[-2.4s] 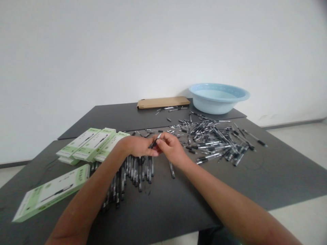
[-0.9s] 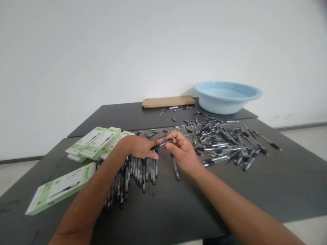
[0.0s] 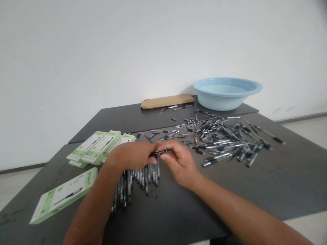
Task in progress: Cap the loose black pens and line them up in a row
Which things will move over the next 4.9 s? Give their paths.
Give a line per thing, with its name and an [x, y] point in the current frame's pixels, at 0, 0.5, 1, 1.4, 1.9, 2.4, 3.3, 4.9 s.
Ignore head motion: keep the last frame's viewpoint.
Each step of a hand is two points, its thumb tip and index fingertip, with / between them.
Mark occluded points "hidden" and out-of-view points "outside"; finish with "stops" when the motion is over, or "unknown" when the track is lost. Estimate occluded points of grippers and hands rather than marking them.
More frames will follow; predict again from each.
black capped gel pen: [160, 152] [164, 145] [156, 168] stops
black capped gel pen: [179, 176] [179, 176] [179, 176] [179, 176] [179, 176] [179, 176] [160, 158] [159, 170]
left hand: [156, 162]/[156, 156] [161, 161]/[165, 142] [148, 158]/[149, 133] [143, 159]/[147, 133] [149, 159]/[151, 136] [145, 153]/[146, 134] [150, 155]/[150, 138] [136, 153]/[144, 131]
right hand: [162, 156]/[159, 152] [163, 146]/[163, 146] [141, 155]/[149, 156] [151, 153]/[158, 154] [146, 164]/[151, 154] [153, 150]/[159, 145] [163, 166]/[163, 161] [132, 138]/[135, 133]

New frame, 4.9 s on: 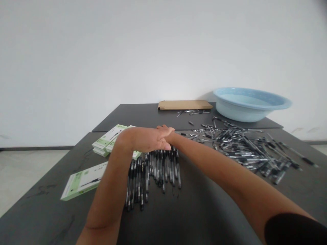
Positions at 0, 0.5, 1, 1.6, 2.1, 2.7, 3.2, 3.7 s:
clear pen barrel with black grip: hidden hidden [186, 122] [193, 144] [189, 149] [180, 146] stops
left hand: [172, 148]/[175, 129] [170, 146]/[173, 130] [173, 146]/[173, 127] [189, 163]/[187, 140] [188, 161]/[180, 160] [187, 157]/[185, 138] [185, 156]/[183, 140] [183, 155]/[180, 140]
right hand: [154, 135]/[156, 130] [161, 131]/[160, 131] [191, 127]/[188, 123] [195, 145]/[198, 145] [193, 153]/[190, 147] [228, 130]/[228, 137] [217, 143]/[217, 143] [231, 144]/[232, 147]

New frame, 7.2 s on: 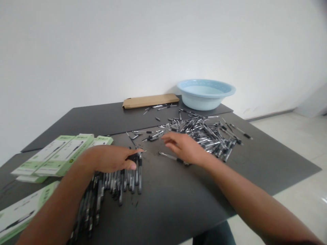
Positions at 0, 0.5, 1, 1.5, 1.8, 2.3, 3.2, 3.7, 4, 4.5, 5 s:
thin pen ink refill: [150, 152] [145, 153] [145, 153] [144, 151] [144, 152] [146, 153] [148, 154] [147, 153] [144, 151] [143, 150] [146, 150]
right hand: [169, 145]/[163, 139] [188, 144]/[188, 142] [185, 139]/[185, 139] [176, 145]/[177, 143] [177, 142]/[178, 140] [196, 126]/[192, 125] [189, 132]/[187, 129] [187, 127]/[187, 126] [180, 123]/[180, 124] [177, 125]/[178, 125] [165, 139]/[165, 139]

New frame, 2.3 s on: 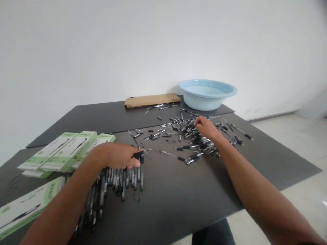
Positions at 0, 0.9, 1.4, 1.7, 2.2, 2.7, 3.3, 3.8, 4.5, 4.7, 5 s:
clear pen barrel with black grip: [138, 154] [141, 154] [140, 154] [136, 152] [136, 151] [138, 151] [144, 153] [146, 154] [146, 156] stops
thin pen ink refill: [149, 150] [150, 152] [150, 150] [147, 148] [146, 147] [149, 147] [155, 150] [156, 152] hidden hidden hidden
small silver pen tip: hidden hidden hidden hidden hidden [165, 137] [157, 149] [156, 152] [155, 154] stops
left hand: [140, 162]/[139, 163] [140, 164]/[137, 165] [140, 163]/[139, 161] [136, 161]/[133, 164] [134, 161]/[133, 162] [136, 162]/[138, 157] [140, 165]/[137, 167] [142, 167]/[139, 167] stops
right hand: [197, 125]/[193, 124] [190, 131]/[189, 128] [188, 126]/[188, 126] [182, 123]/[182, 123] [178, 124]/[180, 124] [167, 137]/[168, 137] [160, 151]/[157, 149] [159, 152]/[158, 151] [158, 155]/[156, 154] [158, 156]/[154, 155] [156, 157]/[153, 156]

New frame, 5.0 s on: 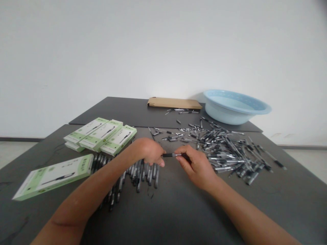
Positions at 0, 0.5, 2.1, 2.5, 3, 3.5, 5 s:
right hand: [179, 158]/[175, 156] [179, 158]/[175, 156] [180, 161]/[178, 159] [179, 161]/[178, 160] [178, 161]/[178, 161] [177, 161]/[178, 161] [175, 164]/[176, 157]

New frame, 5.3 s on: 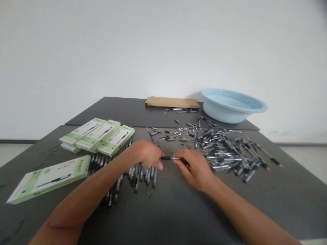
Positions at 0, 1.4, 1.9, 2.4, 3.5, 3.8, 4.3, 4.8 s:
left hand: [161, 169]/[162, 163] [161, 169]/[162, 162] [161, 171]/[161, 162] [161, 173]/[162, 165] [163, 174]/[164, 164] [163, 174]/[159, 170] [163, 175]/[157, 172] [162, 177]/[157, 173]
right hand: [176, 162]/[174, 160] [176, 163]/[174, 161] [175, 163]/[175, 162] [175, 163]/[176, 165] [176, 160]/[177, 166] [176, 161]/[178, 167] stops

